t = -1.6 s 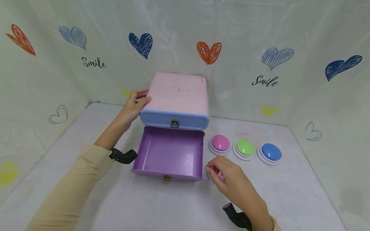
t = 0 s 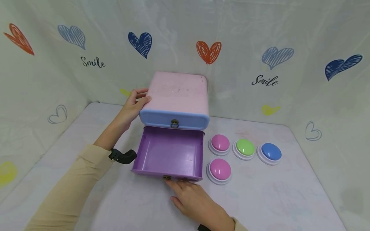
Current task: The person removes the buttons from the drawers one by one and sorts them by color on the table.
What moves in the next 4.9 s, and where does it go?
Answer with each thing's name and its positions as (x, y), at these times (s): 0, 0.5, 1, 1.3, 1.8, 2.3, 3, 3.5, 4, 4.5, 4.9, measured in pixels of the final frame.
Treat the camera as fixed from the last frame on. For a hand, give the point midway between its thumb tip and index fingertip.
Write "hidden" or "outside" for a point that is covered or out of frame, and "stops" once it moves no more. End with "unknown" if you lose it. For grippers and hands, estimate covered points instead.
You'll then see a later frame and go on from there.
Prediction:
purple drawer with ring pull: (170, 155) (170, 155) (170, 154) (170, 154) (171, 153) (170, 151) (172, 149) (172, 148) (172, 148) (173, 146) (173, 145)
right hand: (167, 191) (167, 191) (166, 189) (165, 189) (164, 185) (163, 182) (165, 177) (166, 177) (166, 177) (167, 172) (167, 168)

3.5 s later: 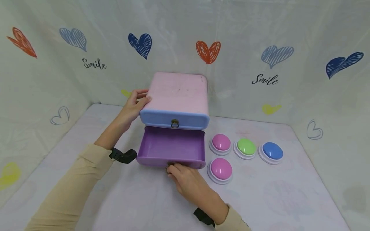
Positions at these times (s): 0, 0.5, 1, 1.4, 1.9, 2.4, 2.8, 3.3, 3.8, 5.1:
purple drawer with ring pull: (172, 148) (173, 147) (173, 146) (173, 144) (173, 141) (173, 138) (174, 135) stops
right hand: (166, 177) (167, 176) (168, 172) (168, 168) (167, 159) (168, 152) (168, 147) (169, 145) (168, 144) (172, 155)

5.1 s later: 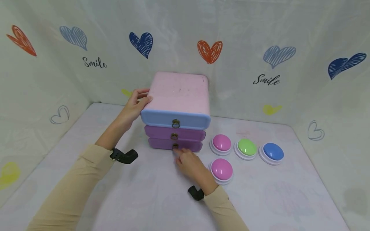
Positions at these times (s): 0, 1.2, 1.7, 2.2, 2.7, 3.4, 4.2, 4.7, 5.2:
purple drawer with ring pull: (175, 145) (175, 147) (174, 151) (174, 154) (173, 159) (172, 163) (171, 168) stops
right hand: (172, 155) (173, 158) (172, 167) (172, 174) (171, 181) (171, 193) (169, 204) stops

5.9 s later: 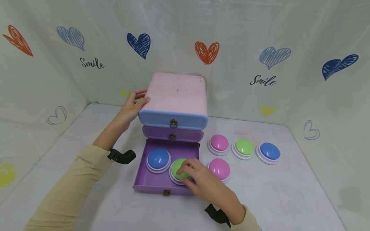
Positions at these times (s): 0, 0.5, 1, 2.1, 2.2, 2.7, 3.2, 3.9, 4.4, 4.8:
green round button: (182, 171) (181, 171) (181, 171) (181, 170) (181, 170) (183, 166) (192, 162) (214, 163) (229, 164) (240, 167)
right hand: (177, 180) (178, 174) (176, 176) (175, 175) (175, 175) (177, 170) (185, 166) (209, 166) (225, 167) (237, 168)

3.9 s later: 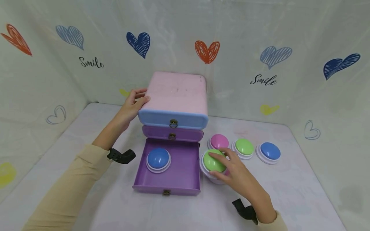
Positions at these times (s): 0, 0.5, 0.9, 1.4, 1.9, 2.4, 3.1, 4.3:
green round button: (214, 163) (229, 165) (240, 167) (248, 171) stops
right hand: (209, 166) (225, 167) (237, 168) (244, 171) (244, 173) (243, 174) (242, 171) (199, 166)

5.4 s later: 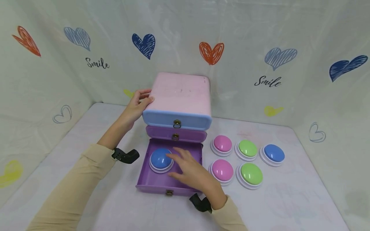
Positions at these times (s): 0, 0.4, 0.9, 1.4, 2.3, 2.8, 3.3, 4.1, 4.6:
blue round button: (161, 160) (161, 160) (161, 160) (161, 160) (161, 162) (162, 163) (163, 163) (165, 162) (169, 161)
right hand: (164, 166) (160, 166) (157, 166) (156, 166) (155, 165) (155, 166) (156, 166) (158, 164) (163, 163)

